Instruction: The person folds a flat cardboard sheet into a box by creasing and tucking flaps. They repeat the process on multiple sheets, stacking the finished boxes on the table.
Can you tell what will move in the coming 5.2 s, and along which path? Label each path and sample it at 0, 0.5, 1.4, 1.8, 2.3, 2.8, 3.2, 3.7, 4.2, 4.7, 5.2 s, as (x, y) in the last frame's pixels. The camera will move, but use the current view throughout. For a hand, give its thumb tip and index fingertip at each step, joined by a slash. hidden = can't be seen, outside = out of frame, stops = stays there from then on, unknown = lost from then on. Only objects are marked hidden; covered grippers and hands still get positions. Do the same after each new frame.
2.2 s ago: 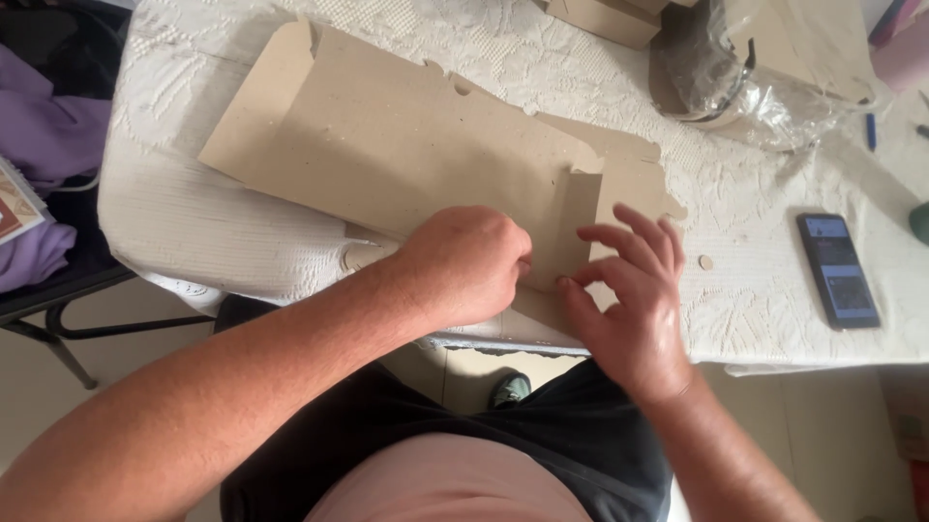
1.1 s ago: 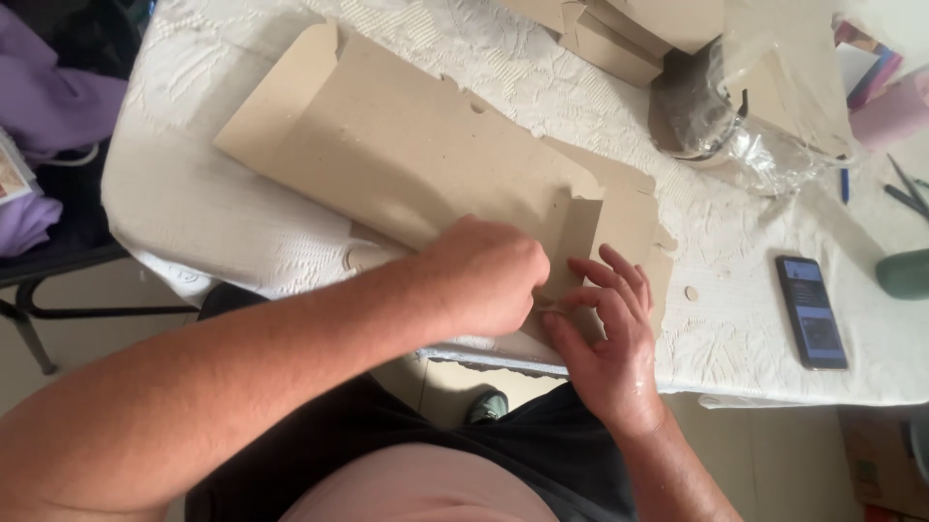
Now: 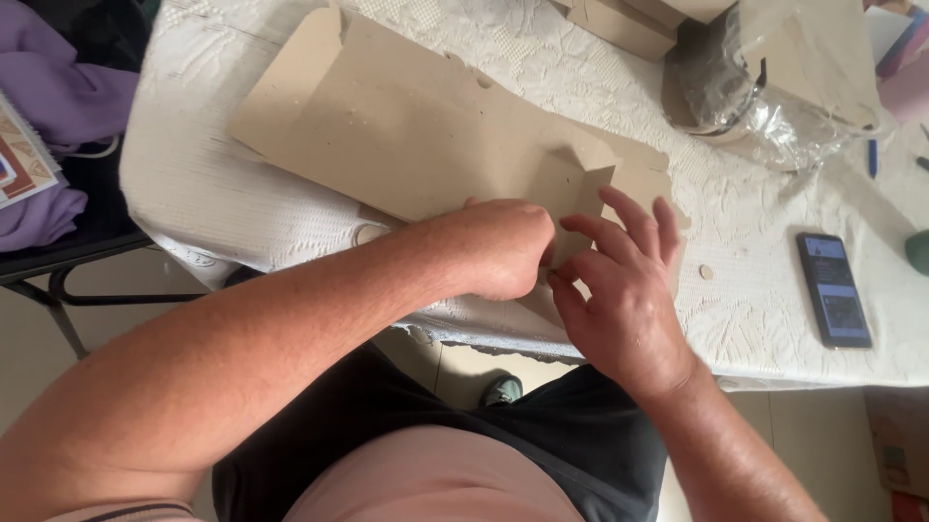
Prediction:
cardboard box tray: (428, 152) (424, 156) (423, 149) (435, 154) (442, 160) (505, 228) (491, 179) (477, 157) stops
left hand: (506, 275)/(514, 284) (513, 259)/(518, 272) (514, 262)/(514, 278) (522, 273)/(515, 291) (533, 284)/(526, 290) (376, 352)/(412, 350) (504, 316)/(491, 319) (487, 280)/(490, 297) (490, 282)/(496, 299) (491, 277)/(483, 296) (497, 300)/(486, 308)
right hand: (550, 272)/(566, 283) (541, 269)/(551, 286) (521, 273)/(542, 268) (565, 309)/(596, 302) (540, 304)/(584, 314) (496, 384)/(485, 323) (548, 327)/(541, 313) (539, 307)/(544, 310) (548, 302)/(556, 307) (527, 303)/(531, 301) (517, 322)/(549, 306)

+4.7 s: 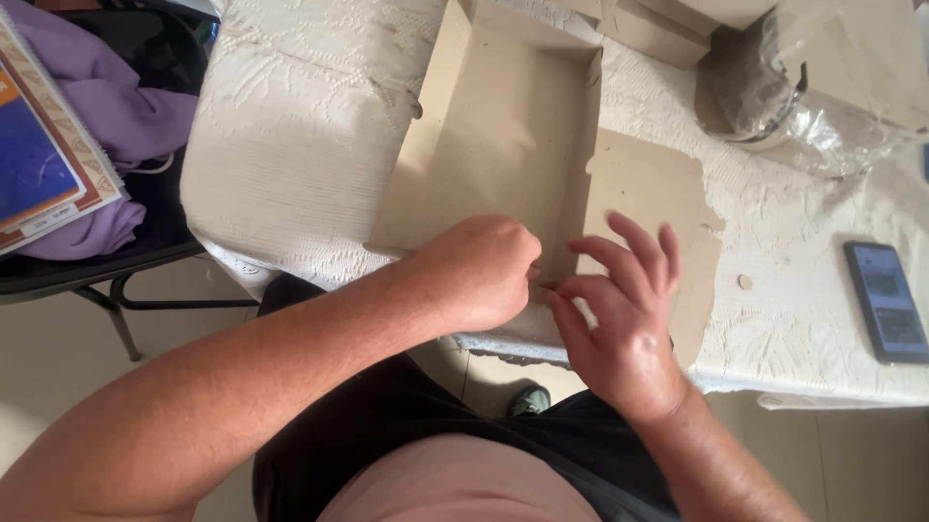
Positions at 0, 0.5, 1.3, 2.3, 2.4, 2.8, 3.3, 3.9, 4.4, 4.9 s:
cardboard box tray: (496, 152) (497, 158) (473, 187) (472, 172) (477, 171) (473, 169) (478, 174) (478, 170) (550, 259) (514, 162)
left hand: (518, 274)/(510, 293) (524, 297)/(513, 305) (561, 343)/(566, 311) (560, 278)/(553, 297) (552, 276)/(556, 293) (559, 288)/(573, 305) (556, 284)/(561, 305) (578, 292)/(567, 305) (420, 353)/(478, 344) (525, 289)/(512, 301)
right hand: (555, 300)/(559, 298) (544, 319)/(577, 303) (609, 339)/(597, 286) (599, 307)/(603, 311) (587, 297)/(595, 303) (595, 294)/(592, 296) (601, 304)/(613, 303) (577, 302)/(614, 317) (590, 391)/(588, 317) (566, 312)/(569, 295)

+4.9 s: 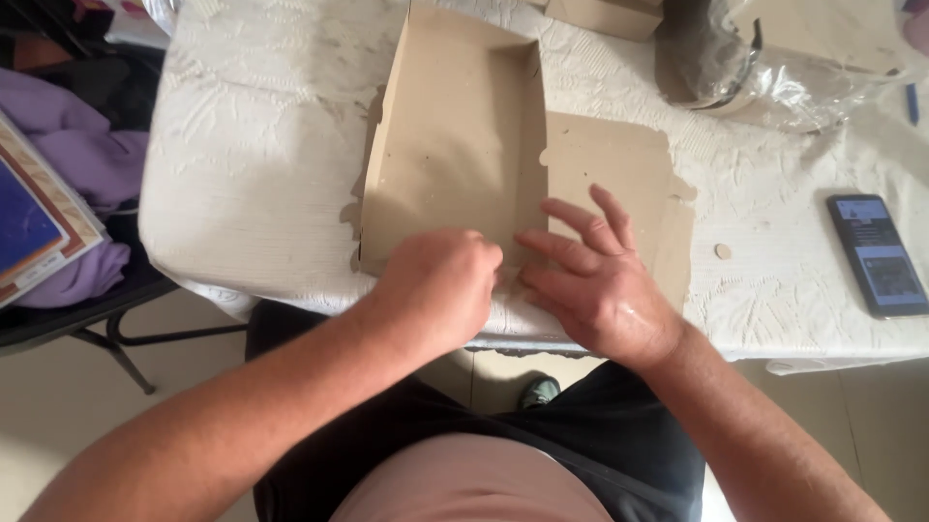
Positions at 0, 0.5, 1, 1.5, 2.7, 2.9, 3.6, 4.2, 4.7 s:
cardboard box tray: (457, 152) (454, 147) (446, 154) (492, 160) (461, 197) (461, 197) (440, 215) (476, 195) (468, 188)
cardboard box lid: hidden hidden hidden outside (664, 8) (517, 200) (445, 188) (480, 163) (476, 160)
left hand: (485, 275)/(474, 289) (461, 272)/(486, 278) (466, 276)/(468, 294) (503, 252)/(488, 273) outside (324, 251)/(295, 110) (444, 317)/(378, 220) (444, 289)/(421, 228) (440, 293)/(428, 249)
right hand: (527, 293)/(528, 275) (513, 282)/(515, 279) (497, 308)/(543, 287) (542, 320)/(580, 318) (714, 202)/(713, 141) (611, 252)/(619, 226) (597, 223)/(558, 210) (559, 304)/(568, 219) (571, 278)/(582, 236)

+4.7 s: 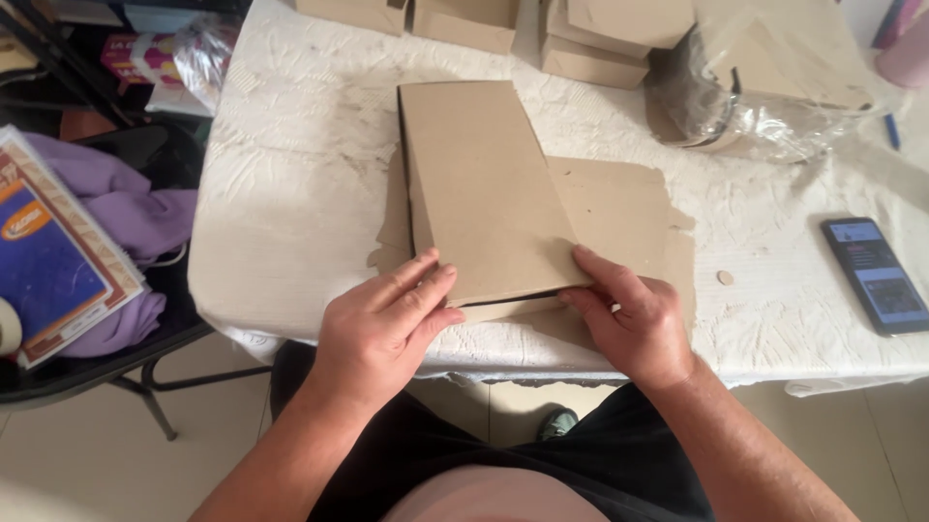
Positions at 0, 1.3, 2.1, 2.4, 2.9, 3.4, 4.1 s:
cardboard box tray: (476, 218) (481, 209) (475, 204) (465, 207) (483, 197) outside outside
cardboard box lid: (483, 193) (487, 191) (480, 186) (471, 189) (489, 183) outside outside
left hand: (456, 312)/(445, 272) (437, 283)/(449, 272) (439, 279)/(428, 290) (454, 299)/(440, 295) (455, 281)/(434, 237) (477, 221)/(439, 159) (350, 207)/(327, 161)
right hand: (574, 295)/(581, 256) (589, 288)/(596, 267) (579, 289)/(576, 276) (544, 313)/(541, 255) (555, 293)/(579, 238) (683, 164)/(754, 119) (578, 218)/(574, 226)

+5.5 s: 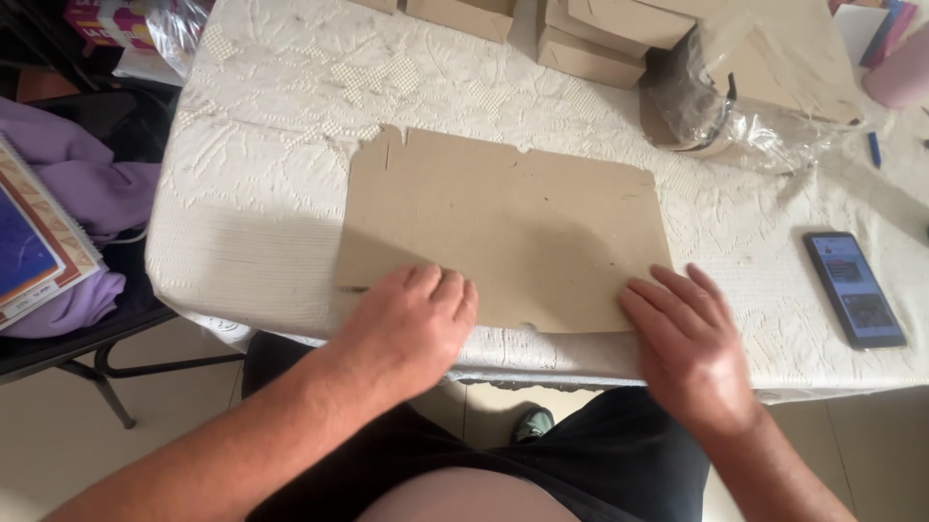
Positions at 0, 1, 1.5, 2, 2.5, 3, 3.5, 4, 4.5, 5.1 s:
die-cut cardboard sheet: (505, 235) (489, 231) (502, 217) (522, 216) (528, 209) (561, 230) (492, 212) (478, 185) (481, 183) (500, 240)
left hand: (438, 302)/(463, 277) (447, 301)/(446, 309) (386, 300)/(352, 260) (395, 285)/(360, 194) (587, 303)/(569, 212) (605, 321)/(595, 325) (453, 367)/(471, 309) (442, 310)/(423, 232) (530, 309)/(525, 271) (359, 307)/(395, 293)
right hand: (642, 321)/(625, 294) (531, 316)/(532, 291) (583, 297)/(604, 283) (599, 304)/(636, 287) (631, 276)/(655, 280) (681, 315)/(673, 262) (501, 337)/(491, 325) (537, 317)/(562, 273) (599, 272)/(592, 251) (518, 311)/(506, 291)

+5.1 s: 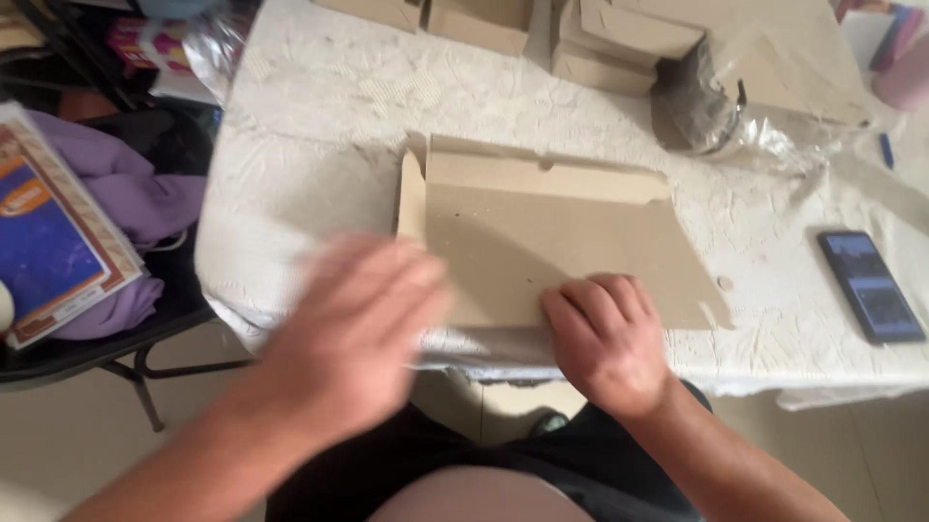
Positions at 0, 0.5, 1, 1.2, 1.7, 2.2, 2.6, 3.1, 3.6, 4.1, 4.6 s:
die-cut cardboard sheet: (544, 239) (519, 234) (522, 231) (526, 236) (514, 227) (528, 231) (507, 238) (472, 196) (473, 202) (413, 250) (418, 211)
left hand: (414, 301)/(447, 288) (498, 300)/(488, 302) (471, 295)/(448, 282) (421, 291)/(393, 236) (585, 299)/(574, 231) (618, 319)/(601, 321) (432, 369)/(491, 328) (441, 317)/(417, 259) (412, 323)/(430, 222) (467, 352)/(461, 352) (517, 291)/(507, 311)
right hand: (555, 310)/(544, 290) (517, 301)/(512, 297) (552, 303)/(579, 295) (618, 304)/(640, 297) (640, 289)/(652, 279) (684, 330)/(676, 276) (538, 345)/(537, 337) (533, 305)/(552, 266) (545, 318)/(560, 247) (546, 359)/(535, 346) (551, 306)/(567, 303)

